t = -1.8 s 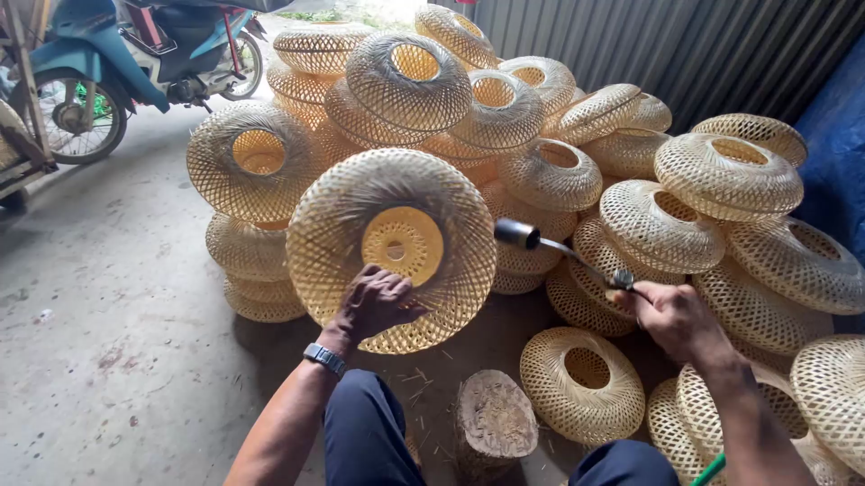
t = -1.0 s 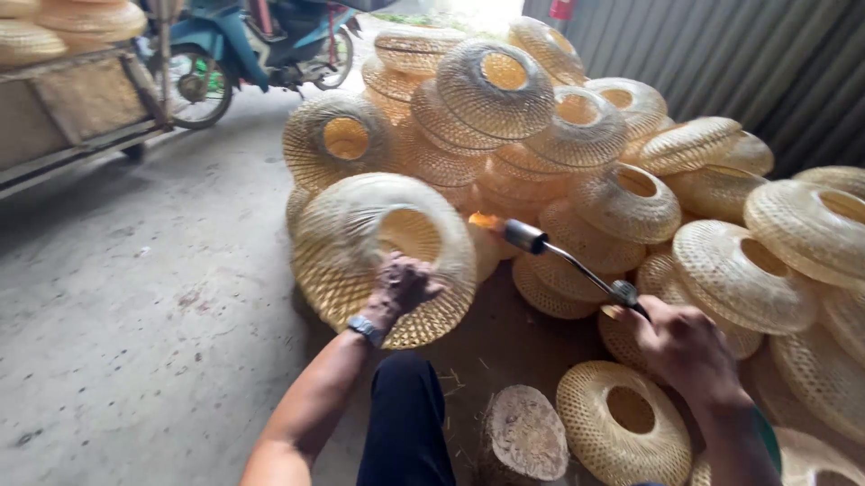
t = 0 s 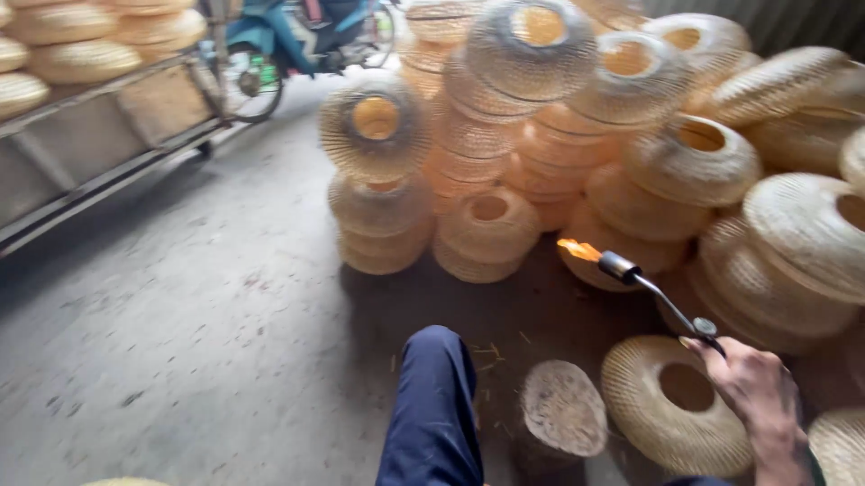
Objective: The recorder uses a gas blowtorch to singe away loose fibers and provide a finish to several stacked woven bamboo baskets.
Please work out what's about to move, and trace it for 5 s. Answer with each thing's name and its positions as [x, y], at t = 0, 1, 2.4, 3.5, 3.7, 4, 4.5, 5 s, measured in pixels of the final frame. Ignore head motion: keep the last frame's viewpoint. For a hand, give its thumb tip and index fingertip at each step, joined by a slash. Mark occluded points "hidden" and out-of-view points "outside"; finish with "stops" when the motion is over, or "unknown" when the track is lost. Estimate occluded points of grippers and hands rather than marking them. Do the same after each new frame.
gas blowtorch with green hose: [665, 300] [770, 350] [769, 354] [654, 338] [649, 344] [650, 349] [690, 375] [696, 390]
round woven bamboo basket: [673, 402] [673, 402] [588, 340] [539, 366] [538, 368] [550, 374] [554, 381] [541, 375]
left hand: [86, 467]/[60, 455] [676, 451]/[686, 419] [588, 405]/[595, 370] [538, 439]/[550, 382] [531, 438]/[547, 378] [565, 405]/[573, 397] [567, 407]/[568, 403] [562, 417]/[567, 391]
right hand: [694, 343]/[711, 355] [777, 401]/[794, 413] [789, 397]/[804, 417] [669, 367]/[706, 379] [675, 371]/[718, 391] [677, 381]/[717, 400] [709, 403]/[755, 423] [709, 417]/[754, 453]

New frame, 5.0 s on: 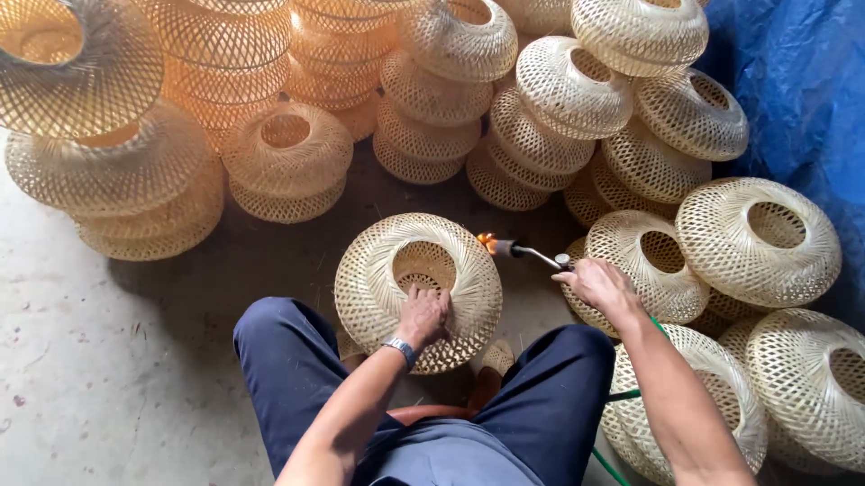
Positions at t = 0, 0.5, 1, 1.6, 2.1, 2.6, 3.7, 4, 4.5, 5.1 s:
gas blowtorch with green hose: [541, 257] [528, 267] [533, 266] [536, 274] [533, 267] [532, 266] [553, 273] [525, 247] [472, 264] [468, 298]
round woven bamboo basket: [418, 292] [412, 282] [408, 285] [411, 285] [406, 285] [404, 280] [424, 286] [430, 288] [438, 287] [442, 289]
left hand: [445, 319]/[442, 295] [434, 303]/[432, 289] [425, 304]/[425, 297] [413, 340]/[417, 290] [423, 332]/[425, 282] [417, 295]/[415, 294] [422, 306]/[431, 300] [438, 310]/[446, 299] [427, 329]/[423, 285] [442, 315]/[441, 301]
right hand: [554, 274]/[583, 286] [553, 293]/[580, 302] [554, 287]/[584, 301] [563, 296]/[584, 317] [554, 286]/[574, 294] [547, 293]/[575, 305] [570, 290]/[596, 304] [538, 269]/[569, 285] [503, 292]/[521, 294] [485, 330]/[499, 330]

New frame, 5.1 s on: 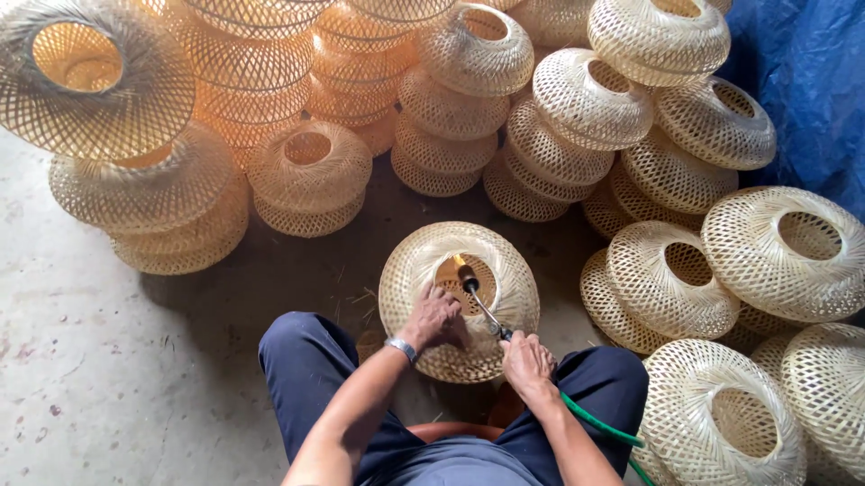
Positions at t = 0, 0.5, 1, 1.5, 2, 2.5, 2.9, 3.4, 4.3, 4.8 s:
gas blowtorch with green hose: [484, 309] [484, 300] [480, 302] [480, 296] [488, 296] [482, 300] [484, 307] [475, 300] [477, 308] [504, 282]
round woven bamboo basket: [458, 300] [454, 295] [454, 303] [456, 306] [450, 310] [456, 308] [452, 319] [450, 302] [452, 319] [433, 285]
left hand: [458, 326]/[457, 312] [450, 307]/[453, 300] [461, 349]/[458, 315] [451, 320]/[460, 308] [459, 336]/[454, 319] [453, 324]/[460, 310] [448, 338]/[451, 330] [464, 368]/[457, 324] [455, 357]/[454, 322] [481, 325]/[485, 307]
right hand: [502, 341]/[516, 341] [500, 330]/[513, 330] [503, 328]/[513, 328] [505, 325]/[514, 327] [503, 324]/[515, 324] [501, 321]/[514, 326] [499, 335]/[512, 335] [500, 328]/[512, 326] [502, 327]/[513, 326] [521, 313]/[535, 311]

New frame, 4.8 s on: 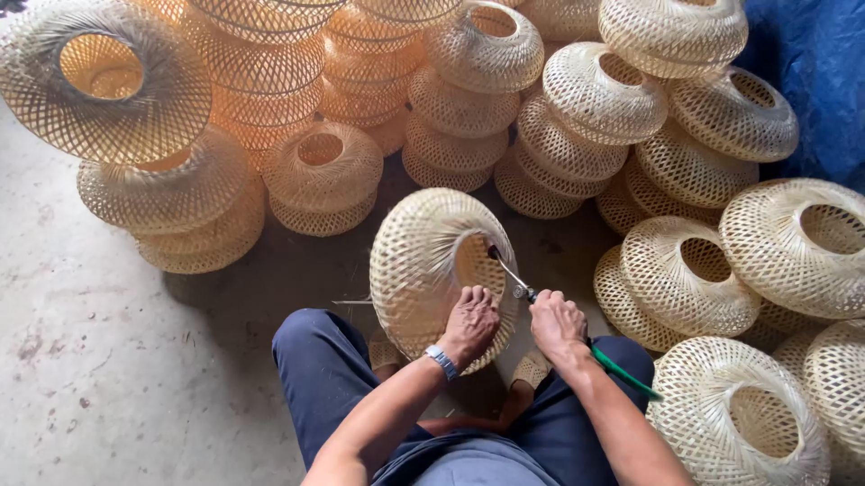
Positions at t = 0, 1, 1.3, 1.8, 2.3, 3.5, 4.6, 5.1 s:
gas blowtorch with green hose: [514, 275] [527, 240] [542, 238] [536, 246] [532, 238] [509, 267] [521, 267] [612, 283]
round woven bamboo basket: [443, 279] [462, 195] [472, 189] [481, 187] [477, 193] [501, 219] [452, 218] [406, 208]
left hand: [492, 318]/[495, 300] [470, 278]/[487, 259] [475, 276]/[483, 260] [468, 282]/[497, 265] [467, 284]/[497, 263] [472, 303]/[504, 289] [484, 287]/[485, 269] [432, 286]/[422, 242]
right hand: [531, 305]/[546, 303] [556, 250]/[568, 252] [580, 243]/[580, 243] [583, 265]/[587, 270] [569, 267]/[583, 273] [555, 271]/[561, 283] [558, 280]/[572, 281] [672, 334]/[655, 338]

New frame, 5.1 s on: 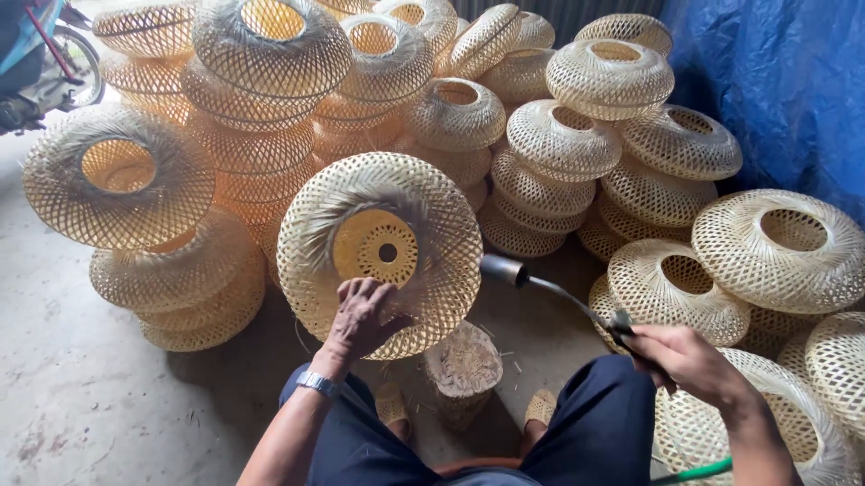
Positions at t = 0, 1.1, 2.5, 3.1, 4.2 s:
gas blowtorch with green hose: [574, 300] [533, 302] [523, 313] [524, 330] [517, 290]
round woven bamboo basket: [380, 254] [391, 236] [371, 231] [377, 219] [378, 268]
left hand: [411, 324]/[398, 283] [354, 254]/[372, 255] [337, 246]/[360, 243] [323, 234]/[347, 217] [390, 240]/[384, 237]
right hand: [635, 340]/[622, 347] [579, 351]/[578, 340] [566, 366]/[568, 360] [566, 377]/[569, 368] [549, 341]/[561, 338]

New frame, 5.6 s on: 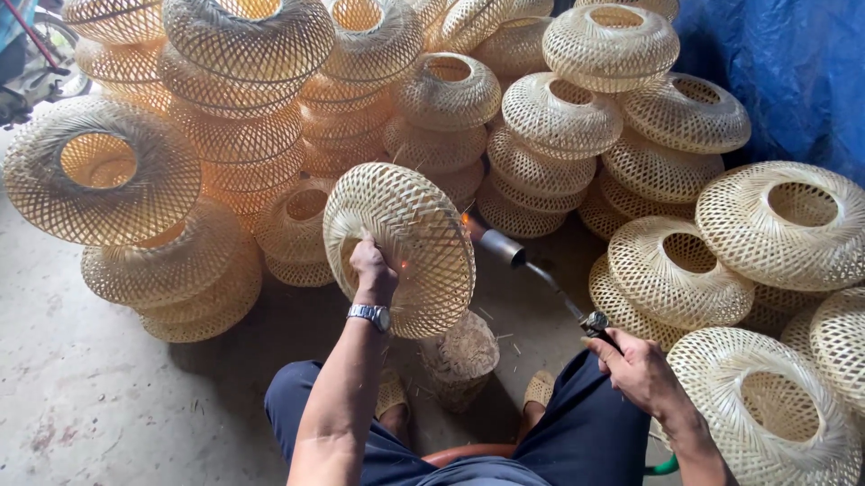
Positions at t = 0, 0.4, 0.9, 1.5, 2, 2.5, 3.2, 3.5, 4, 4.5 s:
gas blowtorch with green hose: [554, 286] [534, 314] [537, 312] [532, 307] [524, 301] [534, 298] [534, 293] [540, 298] [535, 304] [527, 308]
round woven bamboo basket: [399, 250] [390, 231] [391, 247] [383, 237] [368, 237] [367, 237] [393, 242] [396, 241] [393, 233] [391, 234]
left hand: [364, 231]/[374, 241] [361, 235]/[374, 244] [341, 233]/[358, 229] [331, 243]/[349, 224] [345, 242]/[362, 244] [354, 243]/[376, 259] [341, 246]/[355, 227] [340, 248]/[353, 229] [320, 237]/[358, 214] [334, 234]/[354, 222]
right hand: [593, 344]/[594, 352] [580, 364]/[582, 362] [582, 359]/[577, 364] [570, 353]/[571, 355] [560, 352]/[565, 342] [568, 353]/[578, 336] [570, 345]/[570, 340] [576, 347]/[575, 345] [577, 356]/[575, 357] [573, 365]/[575, 370]

